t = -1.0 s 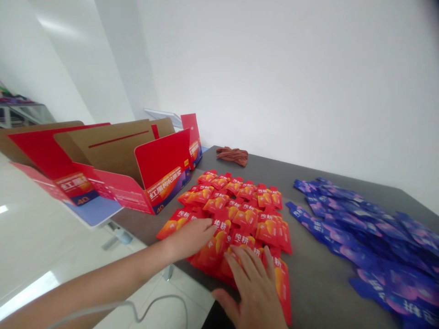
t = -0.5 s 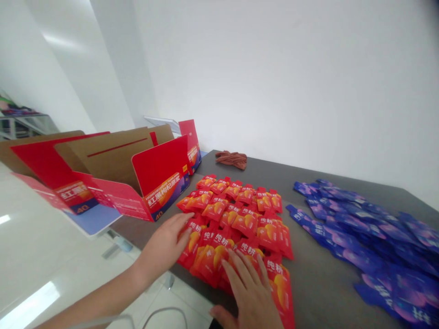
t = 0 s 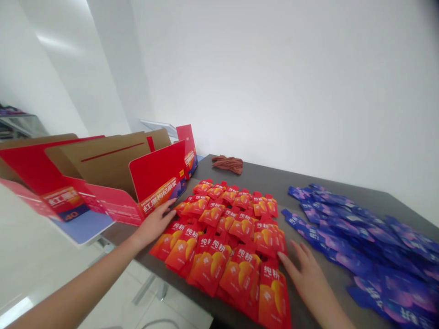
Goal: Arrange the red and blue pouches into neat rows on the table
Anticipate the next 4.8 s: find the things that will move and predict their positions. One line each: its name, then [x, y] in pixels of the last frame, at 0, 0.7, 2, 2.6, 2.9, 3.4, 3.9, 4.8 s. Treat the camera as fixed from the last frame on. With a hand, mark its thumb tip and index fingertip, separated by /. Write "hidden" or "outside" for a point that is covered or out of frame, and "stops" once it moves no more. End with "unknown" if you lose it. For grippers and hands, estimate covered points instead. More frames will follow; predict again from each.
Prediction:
left hand: [178, 210]/[177, 200] [165, 241]/[170, 226] [196, 287]/[203, 256] [177, 269]/[187, 250] [169, 269]/[179, 250] [189, 292]/[202, 269] [185, 279]/[199, 268] [205, 237]/[214, 227]
right hand: [282, 254]/[289, 241] [273, 304]/[283, 278] [221, 306]/[213, 273] [213, 289]/[204, 271] [217, 294]/[208, 276] [193, 305]/[194, 272] [204, 302]/[200, 271] [261, 268]/[262, 249]

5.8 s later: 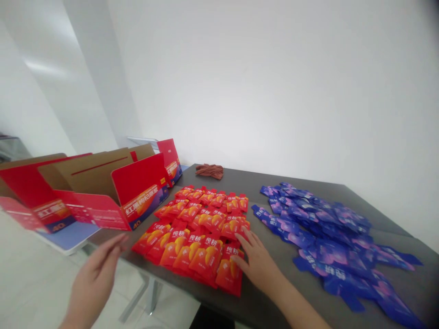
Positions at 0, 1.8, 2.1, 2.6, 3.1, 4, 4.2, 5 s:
blue pouch: hidden hidden hidden hidden hidden [309, 246] [320, 255] [312, 264]
blue pouch: hidden hidden hidden hidden hidden [388, 267] [388, 267] [366, 295]
right hand: [235, 258]/[237, 238] outside outside outside [402, 297]/[396, 280] [351, 276]/[348, 254] [363, 273]/[359, 252] outside/[318, 289]

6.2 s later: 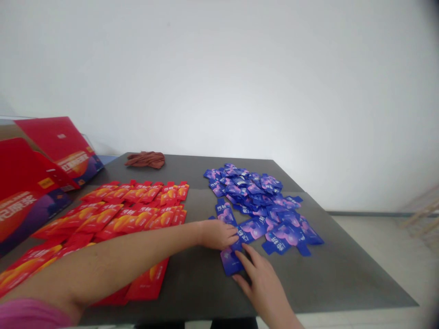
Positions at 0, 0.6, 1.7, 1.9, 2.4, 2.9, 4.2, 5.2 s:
blue pouch: [230, 256] [199, 274] [198, 285] [201, 278] stops
blue pouch: [247, 251] [233, 263] [226, 274] stops
blue pouch: [253, 228] [253, 228] [248, 232] [246, 231] [248, 256] [246, 269] [252, 271] [252, 271]
blue pouch: [281, 239] [281, 239] [281, 239] [281, 239] [281, 239] [281, 239] [282, 240] [276, 270]
blue pouch: [226, 213] [226, 213] [226, 213] [226, 213] [226, 213] [226, 213] [211, 207] [212, 208]
left hand: [232, 246]/[237, 241] [190, 280]/[205, 285] [212, 275]/[227, 252] [213, 261]/[226, 247] [215, 259]/[226, 248] [215, 286]/[230, 276] [213, 221]/[217, 215] [245, 279]/[255, 274]
right hand: [241, 274]/[236, 252] [234, 294]/[229, 276] [256, 239]/[246, 228] [252, 235]/[244, 229] [256, 278]/[249, 264] [245, 290]/[243, 273] [282, 251]/[279, 238] [274, 281]/[272, 268]

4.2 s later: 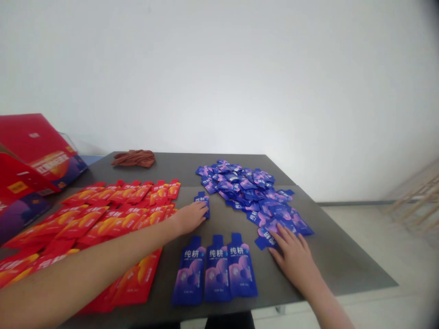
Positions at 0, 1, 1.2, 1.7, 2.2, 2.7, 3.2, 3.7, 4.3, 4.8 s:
blue pouch: [273, 235] [265, 266] stops
blue pouch: [263, 218] [263, 218] [263, 218] [263, 221] [293, 237] [283, 263] stops
blue pouch: hidden [289, 228] [289, 228] [289, 228] [289, 228] [289, 228] [288, 227] [274, 296] [314, 259] [305, 263]
left hand: [206, 219]/[210, 212] [237, 276]/[247, 269] [237, 276]/[247, 270] [239, 271]/[250, 267] [226, 273]/[242, 273] [225, 279]/[242, 280] [223, 278]/[244, 279] [258, 259]/[257, 280] [251, 283]/[255, 294] [226, 242]/[229, 246]
right hand: [274, 245]/[271, 232] [266, 275]/[264, 262] [261, 273]/[264, 262] [265, 232]/[262, 223] [302, 263]/[296, 250] [285, 267]/[281, 261] [292, 239]/[292, 235] [303, 288]/[280, 279] [316, 259]/[308, 252] [312, 259]/[318, 259]

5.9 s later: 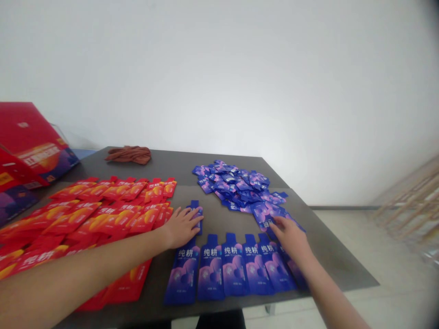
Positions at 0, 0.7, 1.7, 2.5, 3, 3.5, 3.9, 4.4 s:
blue pouch: [265, 217] [232, 217] [208, 220] [208, 222] [207, 222] [206, 217] stops
blue pouch: hidden hidden [243, 206] [246, 204] [229, 215] [222, 221] stops
left hand: [199, 228]/[204, 218] [212, 218]/[217, 207] [205, 227]/[213, 224] [207, 223]/[215, 223] [204, 219]/[211, 218] [202, 223]/[211, 221] [211, 232]/[219, 228] [221, 248]/[228, 236]
right hand: [272, 225]/[273, 221] [242, 215]/[236, 213] [212, 239]/[207, 231] [243, 211]/[245, 211] [229, 217]/[227, 219] [259, 210]/[262, 215] [288, 226]/[292, 228] unknown

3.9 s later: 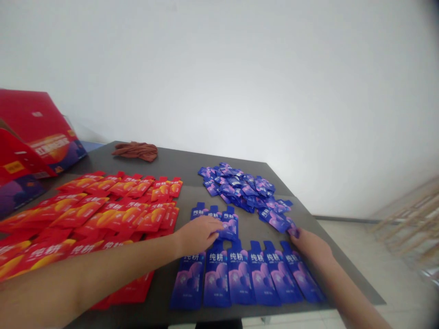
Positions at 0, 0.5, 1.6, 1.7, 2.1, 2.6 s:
blue pouch: [294, 230] hidden [248, 225] stops
blue pouch: [276, 219] [276, 219] [276, 219] [275, 220] [289, 224] [269, 232]
left hand: [218, 235]/[225, 232] [227, 252]/[233, 240] [232, 243]/[241, 237] [233, 244]/[241, 238] [227, 250]/[238, 245] [231, 256]/[243, 254]

